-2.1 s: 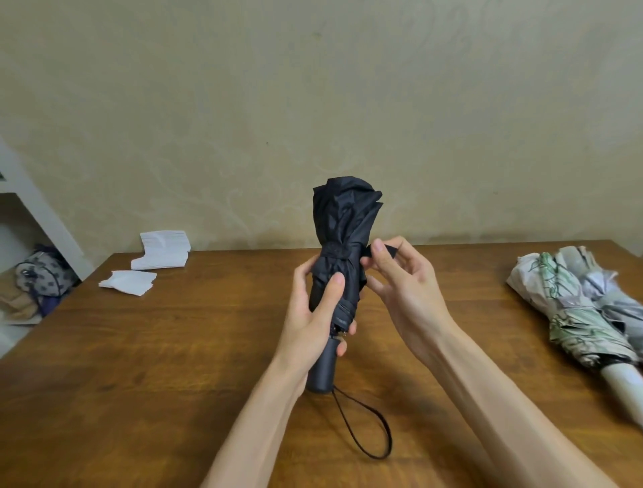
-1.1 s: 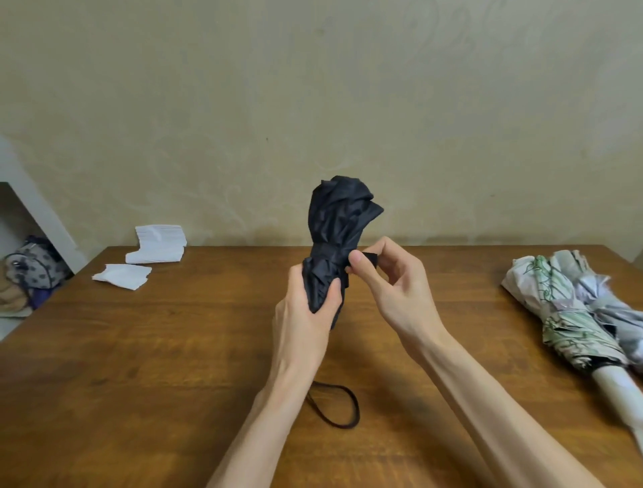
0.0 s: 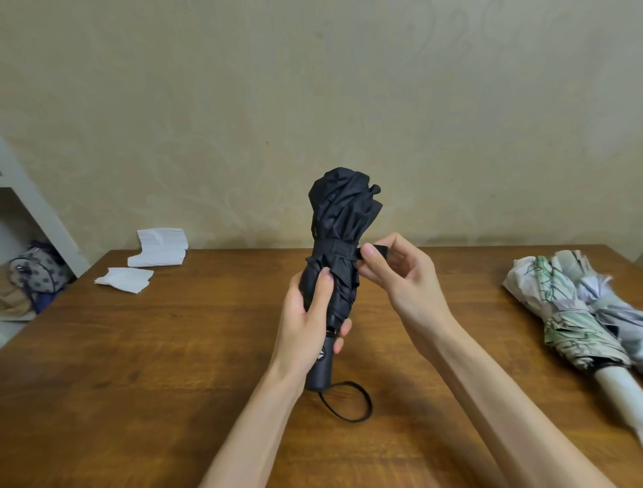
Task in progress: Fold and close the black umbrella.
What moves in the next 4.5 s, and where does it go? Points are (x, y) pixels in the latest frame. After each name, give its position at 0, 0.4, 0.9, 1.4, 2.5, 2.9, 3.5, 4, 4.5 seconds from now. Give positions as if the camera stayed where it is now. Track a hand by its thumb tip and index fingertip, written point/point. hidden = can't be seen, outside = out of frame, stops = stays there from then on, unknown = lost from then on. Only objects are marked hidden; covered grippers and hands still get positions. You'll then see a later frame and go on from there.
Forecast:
black folding umbrella: (333, 270) (318, 267) (333, 262) (331, 262) (333, 270) (339, 269) (333, 266) (333, 266) (340, 276)
left hand: (331, 272)/(335, 270) (314, 271)/(324, 279) (336, 279)/(323, 266) (334, 281)/(320, 267) (331, 283)/(332, 277) (342, 289)/(333, 270) (335, 286)/(324, 267) (333, 285)/(327, 269) (339, 286)/(347, 283)
right hand: (366, 247)/(365, 262) (371, 250)/(379, 270) (358, 255)/(362, 274) (371, 258)/(353, 274) (360, 262)/(362, 277) (364, 273)/(372, 286) (350, 261)/(353, 277) (354, 262)/(352, 279) (347, 257)/(333, 262)

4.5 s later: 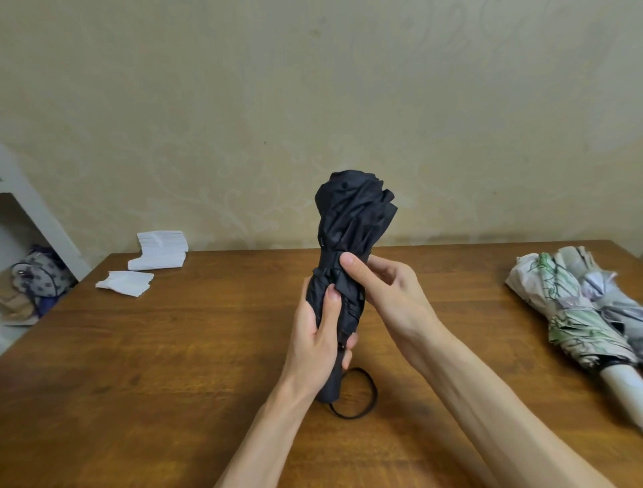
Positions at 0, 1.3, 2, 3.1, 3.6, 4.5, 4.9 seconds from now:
black folding umbrella: (341, 277) (327, 304) (329, 304) (328, 305) (317, 301) (344, 299) (319, 291)
left hand: (339, 287)/(348, 283) (345, 321)/(331, 325) (338, 329)/(319, 319) (335, 332)/(319, 316) (331, 312)/(321, 323) (353, 327)/(339, 318) (328, 304)/(322, 310)
right hand: (347, 257)/(333, 263) (391, 249)/(394, 255) (384, 251)/(385, 259) (387, 259)/(389, 266) (379, 261)/(383, 251) (394, 235)/(403, 247) (375, 257)/(381, 242)

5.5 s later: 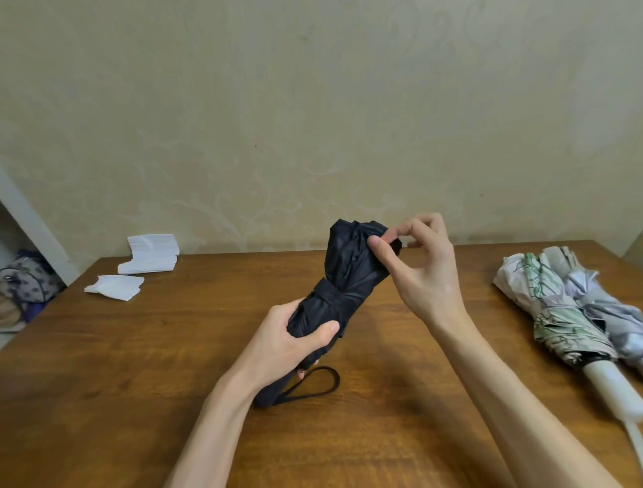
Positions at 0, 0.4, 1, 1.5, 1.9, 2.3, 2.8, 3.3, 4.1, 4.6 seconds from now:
black folding umbrella: (327, 304) (333, 299) (339, 280) (337, 285) (336, 287) (337, 285) (335, 290) (321, 304) (331, 309) (331, 336)
left hand: (334, 326)/(326, 332) (328, 299)/(339, 320) (317, 292)/(318, 287) (324, 280)/(317, 280) (321, 276)/(317, 277) (316, 283)/(317, 286) (314, 277)/(315, 283) (318, 271)/(293, 250) (325, 274)/(324, 257) (330, 287)/(347, 284)
right hand: (373, 241)/(386, 240) (334, 274)/(336, 265) (353, 253)/(341, 245) (336, 283)/(338, 252) (337, 283)/(336, 251) (339, 271)/(338, 252) (334, 275)/(332, 254) (318, 292)/(321, 254) (342, 262)/(341, 262) (359, 247)/(361, 241)

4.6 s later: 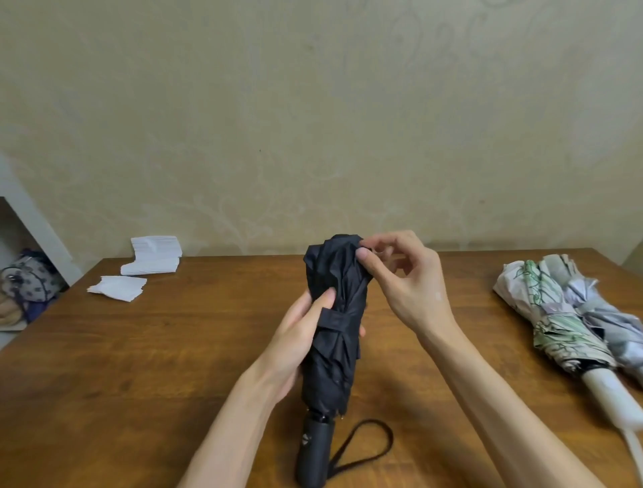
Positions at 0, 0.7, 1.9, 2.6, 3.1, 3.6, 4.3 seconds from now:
black folding umbrella: (333, 340) (315, 328) (470, 324) (462, 306) (425, 281) stops
white umbrella with green leaf pattern: (563, 332) (563, 332) (563, 332) (504, 311) (465, 283) stops
silver-lavender folding umbrella: (599, 312) (599, 312) (599, 312) (507, 290) (473, 278) stops
left hand: (332, 291)/(349, 289) (341, 302)/(320, 269) (484, 314)/(445, 280) (549, 382)/(477, 284) (477, 351)/(447, 267) (463, 349)/(448, 270) (481, 351)/(457, 275)
right hand: (361, 252)/(363, 246) (340, 288)/(341, 268) (520, 296)/(536, 290) (480, 293)/(505, 272) (465, 302)/(463, 261) (488, 335)/(469, 276) (496, 329)/(476, 267)

